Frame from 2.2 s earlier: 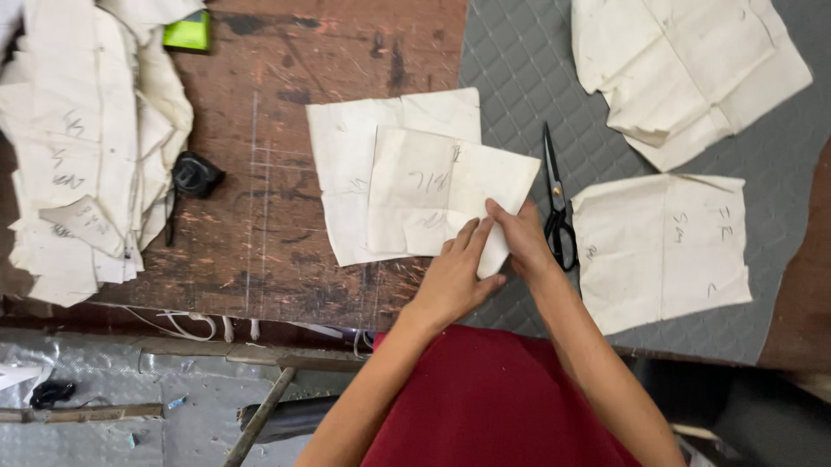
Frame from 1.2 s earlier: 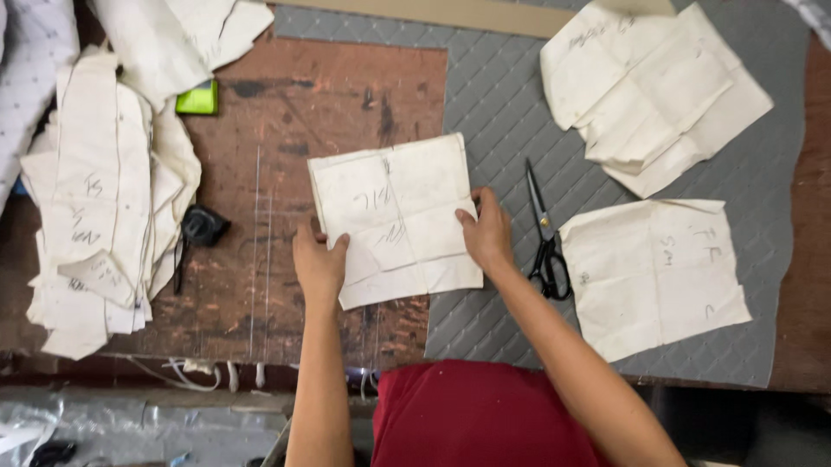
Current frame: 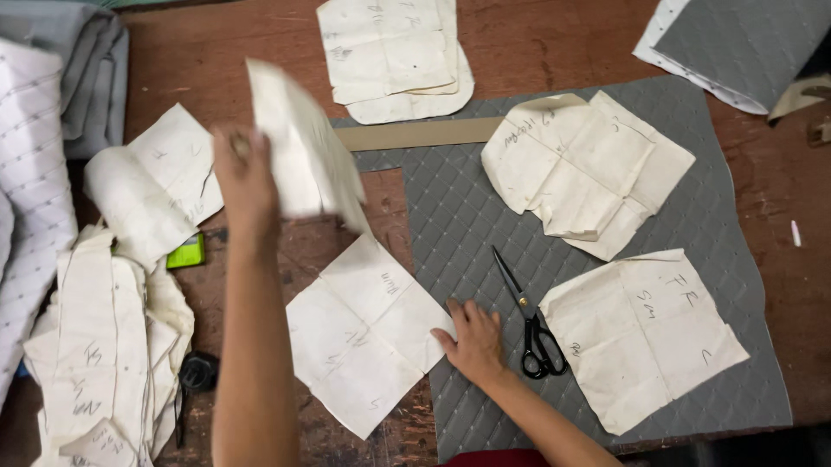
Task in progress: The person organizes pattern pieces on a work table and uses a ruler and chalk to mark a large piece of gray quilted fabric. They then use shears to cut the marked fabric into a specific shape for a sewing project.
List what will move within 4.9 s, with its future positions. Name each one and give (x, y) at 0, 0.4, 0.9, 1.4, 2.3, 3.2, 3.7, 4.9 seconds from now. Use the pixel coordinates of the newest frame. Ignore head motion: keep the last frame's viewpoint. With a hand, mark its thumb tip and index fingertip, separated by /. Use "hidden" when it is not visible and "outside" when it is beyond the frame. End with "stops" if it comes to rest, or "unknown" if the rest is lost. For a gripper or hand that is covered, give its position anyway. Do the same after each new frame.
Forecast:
folded cream pattern piece marked B/C: (306, 145) outside (302, 50) stops
square white pattern piece: (367, 335) (367, 335) (367, 335) (367, 335) (367, 335) (356, 390) (364, 389) (424, 395)
white pattern pieces marked H and C: (156, 184) (156, 184) (156, 184) (156, 184) (156, 184) (156, 184) (156, 184) (398, 428)
cream pattern piece marked FF: (386, 47) (386, 47) outside (374, 13) (386, 54) (368, 108) stops
left hand: (263, 139)/(256, 143) outside (409, 57)/(404, 53) (364, 20)/(365, 27) (386, 83)/(376, 36) (336, 407)/(334, 385) (220, 338)/(175, 326) outside
right hand: (436, 332)/(451, 303) (440, 331)/(448, 318) (444, 331)/(452, 321) (450, 335)/(458, 327) (448, 324)/(451, 319) (452, 390)/(457, 387) (461, 403)/(466, 395) outside

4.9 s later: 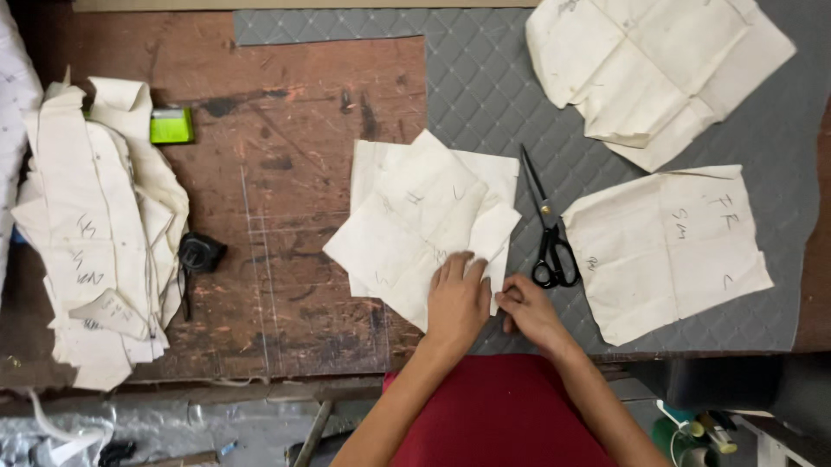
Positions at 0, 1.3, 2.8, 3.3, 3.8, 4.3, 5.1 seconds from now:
square white pattern piece: (439, 218) outside outside stops
white pattern pieces marked H and C: (418, 231) (830, 232) outside stops
cream pattern piece marked FR SM: (666, 252) (666, 252) (728, 285) outside outside stops
notched cream pattern piece marked FS: (636, 58) (636, 58) (636, 58) (636, 58) (636, 58) (575, 130) (550, 199)
rectangular cream pattern piece marked FS: (721, 91) (721, 91) (721, 91) (721, 91) (721, 91) outside outside
black tailor's shears: (547, 218) (516, 240) (639, 250) (513, 260) (530, 240) stops
left hand: (483, 283)/(482, 264) (615, 276)/(588, 245) (679, 291)/(649, 273) (518, 272)/(496, 276) (736, 199)/(763, 146) (741, 249)/(755, 237) (579, 169)/(586, 134)
right hand: (501, 292)/(499, 293) outside outside outside outside (803, 172)/(768, 163) outside

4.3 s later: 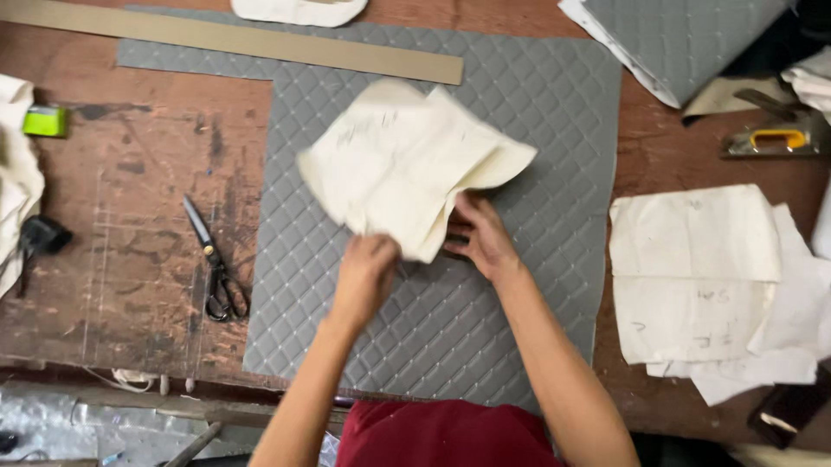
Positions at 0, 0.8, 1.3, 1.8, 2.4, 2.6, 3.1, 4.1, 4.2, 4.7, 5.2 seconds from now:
notched cream pattern piece marked FS: (396, 166) (392, 230) (363, 231) (383, 254) (388, 251) (389, 255) (368, 234) (394, 231) (390, 232) (389, 239) (387, 242)
rectangular cream pattern piece marked FS: (487, 158) (545, 329) (525, 214) (383, 88) (345, 122) (325, 122) (277, 188) stops
left hand: (391, 264)/(395, 254) (316, 193)/(322, 163) (323, 307)/(319, 301) (333, 326)/(339, 329) (338, 321)/(358, 335) (338, 319)/(356, 336) (285, 305)/(293, 314) (292, 312)/(286, 314) stops
right hand: (464, 204)/(459, 196) (593, 348)/(595, 329) (560, 174)/(557, 157) (392, 23)/(378, 9) (367, 77)/(357, 65) (361, 70)/(345, 37) (386, 209)/(383, 183) (413, 208)/(416, 180) (408, 217)/(417, 184) (406, 309)/(415, 272) (407, 311)/(426, 281)

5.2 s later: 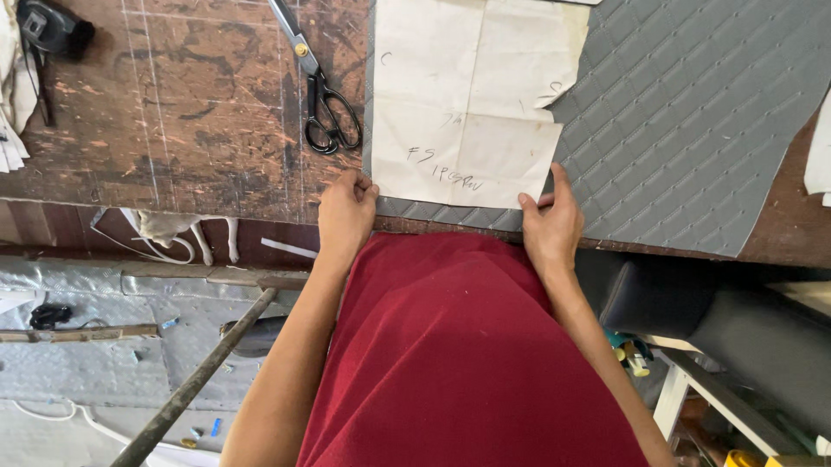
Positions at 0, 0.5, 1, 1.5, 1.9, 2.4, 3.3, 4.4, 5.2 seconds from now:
left hand: (375, 188)/(366, 189) (374, 184)/(365, 167) (430, 176)/(442, 142) (408, 196)/(409, 162) (408, 198)/(408, 164) (408, 194)/(407, 162) (446, 182)/(445, 145) (476, 186)/(474, 136) (484, 173)/(479, 121)
right hand: (523, 198)/(556, 163) (527, 199)/(548, 159) (525, 204)/(551, 167) (525, 201)/(549, 169) (525, 200)/(546, 169) (528, 202)/(551, 170) (531, 128)/(543, 99) outside outside

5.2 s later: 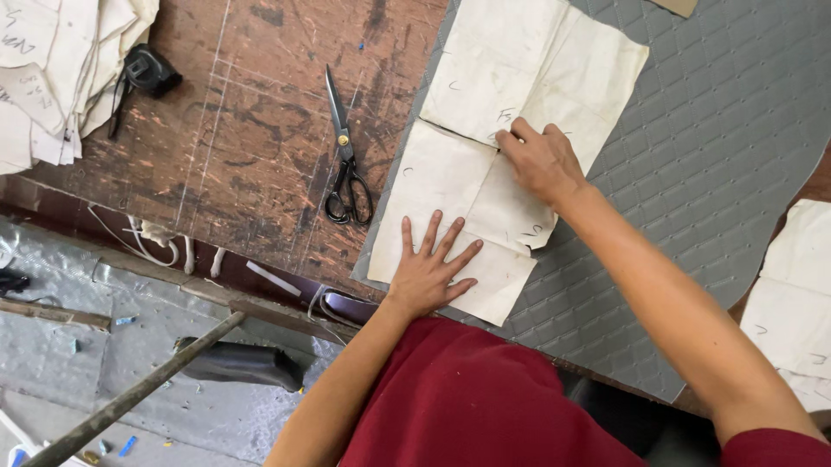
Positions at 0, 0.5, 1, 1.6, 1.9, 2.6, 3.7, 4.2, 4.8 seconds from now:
notched cream pattern piece marked FS: (461, 218) (461, 218) (461, 218) (461, 218) (461, 218) (461, 218) (480, 228) (491, 212) (545, 113)
rectangular cream pattern piece marked FS: (535, 75) (543, 87) (543, 87) (543, 87) (543, 87) (543, 87) (543, 87) (543, 87) (511, 173)
left hand: (476, 284)/(481, 242) (468, 243)/(471, 208) (468, 175)/(462, 131) (470, 176)/(465, 134) (462, 170)/(461, 131) (442, 164)/(438, 124) (439, 157)/(434, 117) (423, 144)/(399, 102) (463, 111)/(442, 86)
right hand: (512, 151)/(501, 138) (471, 175)/(472, 147) (536, 196)/(556, 177) (561, 199)/(574, 182) (571, 194)/(587, 181) (573, 193)/(589, 178) (584, 187)/(599, 186) (597, 189)/(597, 195) (599, 102)/(616, 95)

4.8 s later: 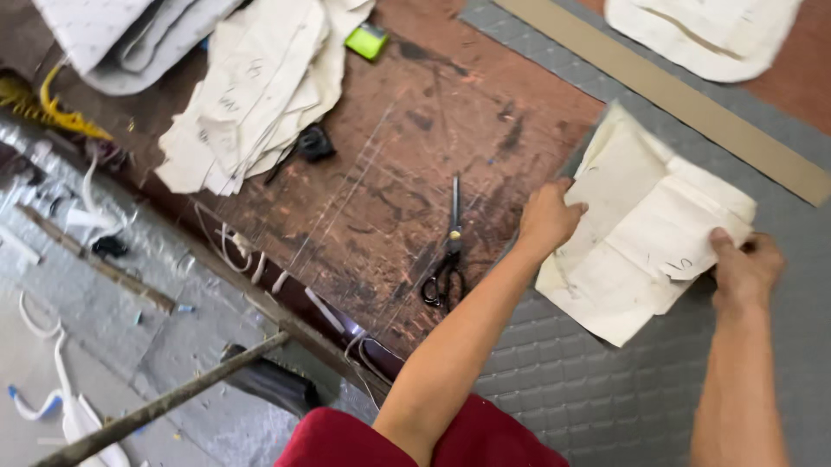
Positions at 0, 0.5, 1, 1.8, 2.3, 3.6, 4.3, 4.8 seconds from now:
notched cream pattern piece marked FS: (656, 227) (417, 70) (429, 65) (429, 65) (429, 65) (465, 209) (467, 226) (466, 224)
rectangular cream pattern piece marked FS: (610, 272) (353, 90) (399, 57) stops
black tape measure: (314, 143) (314, 143) (323, 132) (343, 295) (440, 316) (325, 199) (368, 225) (371, 227)
left hand: (579, 207)/(564, 181) (351, 85)/(336, 63) (342, 146)/(310, 126) (314, 283)/(345, 274) (458, 364)/(452, 282) (334, 176)/(333, 182) (378, 209)/(376, 211) (379, 213)/(375, 216)
right hand: (716, 231)/(733, 229) (532, 246)/(535, 227) (493, 342)/(493, 321) (505, 378)/(508, 358) (449, 335)/(449, 322) (539, 239)/(559, 234) (497, 191)/(516, 165) (488, 189)/(515, 163)

